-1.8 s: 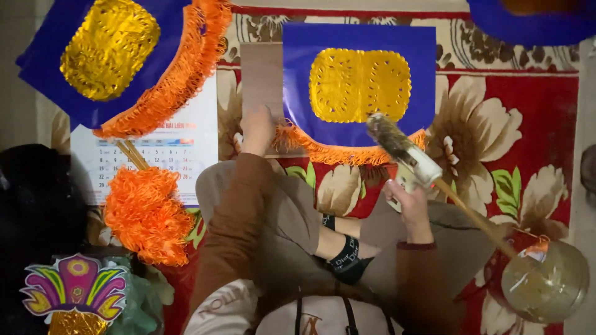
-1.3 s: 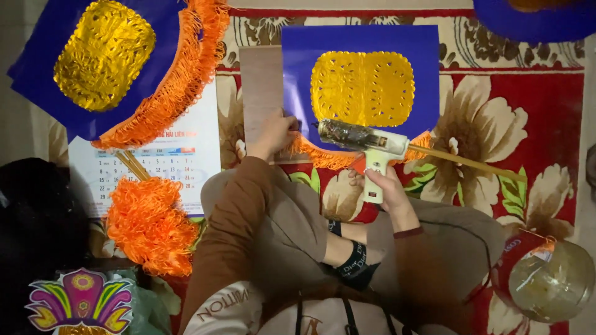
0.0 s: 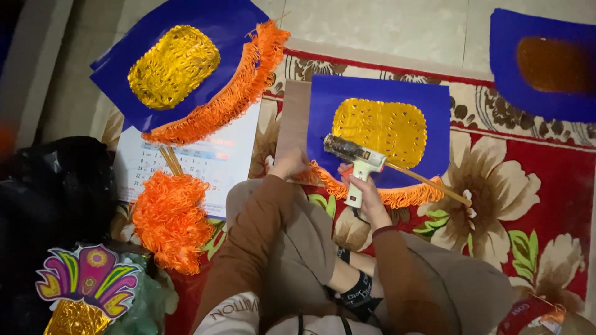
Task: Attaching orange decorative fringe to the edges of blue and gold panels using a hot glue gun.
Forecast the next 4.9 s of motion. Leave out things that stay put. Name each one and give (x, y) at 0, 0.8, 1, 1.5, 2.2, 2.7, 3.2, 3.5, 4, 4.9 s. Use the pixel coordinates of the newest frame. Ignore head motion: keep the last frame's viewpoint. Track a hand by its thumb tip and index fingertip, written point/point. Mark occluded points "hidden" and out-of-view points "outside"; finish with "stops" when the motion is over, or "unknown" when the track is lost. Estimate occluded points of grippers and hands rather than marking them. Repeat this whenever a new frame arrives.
white hot glue gun: (359, 160) (362, 165) (360, 165) (358, 167) (353, 171) (351, 173) (348, 169) (343, 163) (341, 151) (371, 175)
orange fringe strip: (384, 197) (349, 193) (347, 192) (347, 192) (348, 193) (346, 192) (345, 193) (344, 192) (344, 193) (354, 201)
left hand: (308, 168)/(306, 168) (281, 152)/(280, 147) (298, 159)/(301, 156) (295, 161)/(297, 161) (300, 164)/(298, 161) (299, 161)/(296, 159) (298, 159)/(294, 157) (298, 159)/(294, 157) (300, 153)/(297, 152) (301, 153)/(299, 150)
right hand: (350, 176)/(350, 164) (352, 185)/(352, 171) (347, 185)/(350, 174) (343, 186)/(350, 179) (343, 185)/(348, 191) (347, 192)/(353, 198) (345, 188)/(351, 188) (339, 180)/(345, 183) (334, 169)/(339, 176) (364, 187)/(368, 191)

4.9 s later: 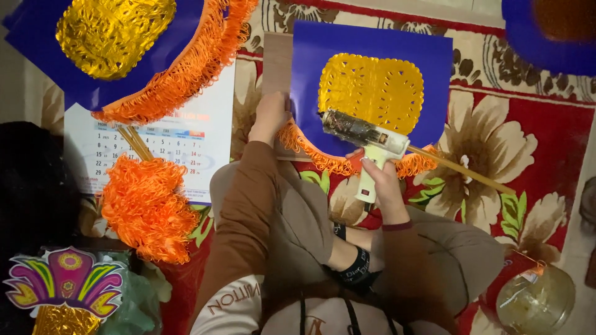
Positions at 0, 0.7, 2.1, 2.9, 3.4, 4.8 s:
white hot glue gun: (372, 143) (554, 256) (513, 305) (513, 305) (513, 305) hidden
blue panel with gold oval: (371, 93) (375, 90) (376, 87) (378, 74) (373, 79) (371, 73)
orange fringe strip: (348, 167) (360, 160) (355, 157) (363, 151) (359, 154) (358, 142)
left hand: (287, 115)/(286, 112) (290, 111)/(290, 109) (281, 100)/(280, 99) (284, 107)/(298, 105) (271, 89)/(282, 75) (306, 73)/(304, 68)
right hand: (364, 157)/(367, 159) (556, 267)/(547, 247) (513, 251)/(512, 257) (306, 120)/(310, 116) (307, 117)/(299, 111) (333, 174)/(327, 177)

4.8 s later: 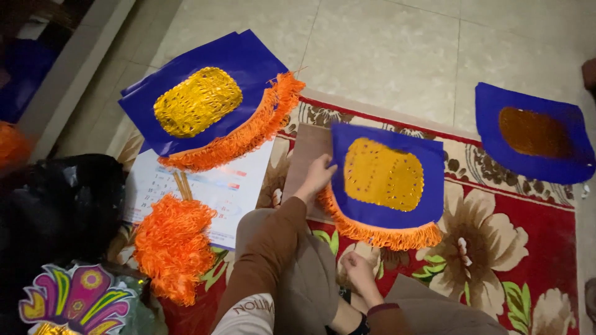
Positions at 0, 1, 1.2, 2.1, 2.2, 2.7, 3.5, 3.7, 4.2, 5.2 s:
blue panel with gold oval: (384, 176) (222, 94) (218, 91) stops
orange fringe strip: (372, 234) (253, 137) stops
left hand: (333, 167)/(332, 164) (152, 113)/(154, 114) (158, 128)/(135, 126) (377, 243)/(376, 243) (377, 241)/(375, 242) (380, 235)/(380, 234) (377, 253)/(377, 246) (374, 250)/(377, 236) (373, 241)/(373, 228) (376, 234)/(377, 235)
right hand: (347, 258)/(341, 261) (354, 253)/(348, 254) (356, 249)/(352, 245) (379, 242)/(376, 249) (379, 244)/(376, 250) (384, 239)/(382, 245) (379, 255)/(383, 254) (379, 253)/(377, 250) (377, 247)/(378, 240) (417, 249)/(419, 259)

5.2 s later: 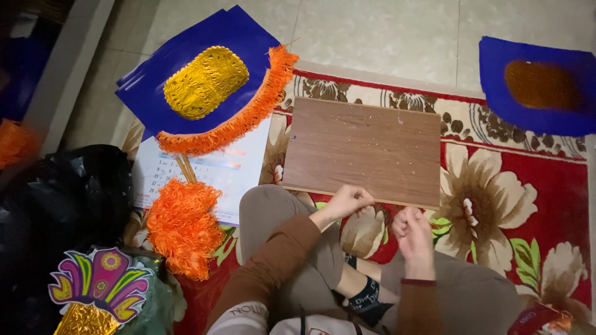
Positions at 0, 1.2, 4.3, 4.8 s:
left hand: (370, 201)/(371, 201) (489, 310)/(489, 306) outside outside
right hand: (410, 209)/(413, 217) outside unknown

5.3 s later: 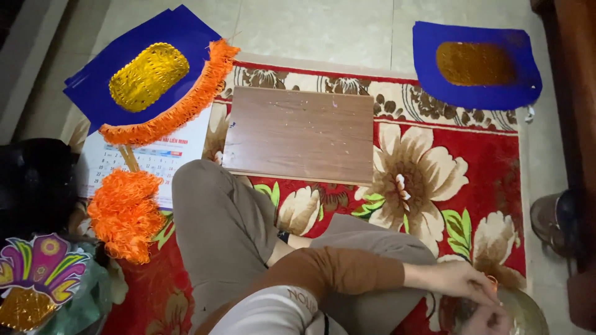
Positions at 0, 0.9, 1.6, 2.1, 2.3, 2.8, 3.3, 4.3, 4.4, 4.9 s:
left hand: (484, 303)/(489, 301) (438, 289)/(439, 291) (456, 272)/(453, 280) outside (486, 277)/(478, 289) (302, 151)/(308, 138) (304, 151)/(300, 155) (301, 159)/(302, 160) stops
right hand: (484, 303)/(484, 302) (443, 290)/(447, 292) (466, 288)/(465, 284) unknown

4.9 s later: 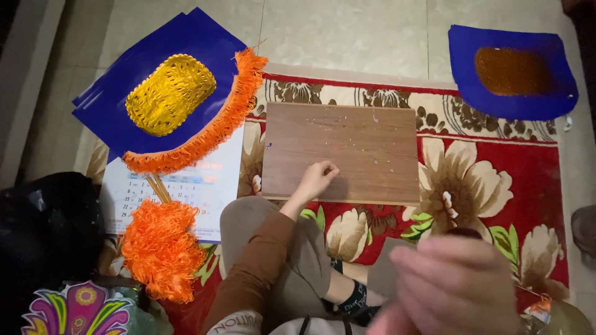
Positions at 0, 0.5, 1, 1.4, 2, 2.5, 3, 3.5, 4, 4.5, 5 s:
blue panel with gold oval and corner ornaments: (514, 72) (514, 72) (514, 72) (528, 50) (521, 82) (507, 162) (491, 167) (373, 130) (343, 122) (341, 119) (343, 130)
stack of blue and gold panels: hidden hidden hidden (526, 56) (519, 86) (505, 166) (493, 157) stops
left hand: (335, 173)/(334, 173) (335, 172)/(331, 172) (329, 175)/(328, 171) (321, 178)/(327, 170) (326, 174)/(327, 169) (327, 174)/(325, 173) (308, 161)/(308, 155) (291, 145)/(290, 146) (292, 149)/(289, 138) (279, 143)/(283, 129) (280, 145)/(278, 143)
right hand: (370, 308)/(386, 282) (362, 186)/(362, 186) (457, 132)/(460, 133) (489, 108)/(497, 97) (496, 130)/(498, 133) (470, 201)/(467, 204) (467, 181)/(469, 182) (339, 153)/(335, 153) (309, 163)/(309, 157) (329, 182)/(331, 172) (342, 162)/(344, 163)

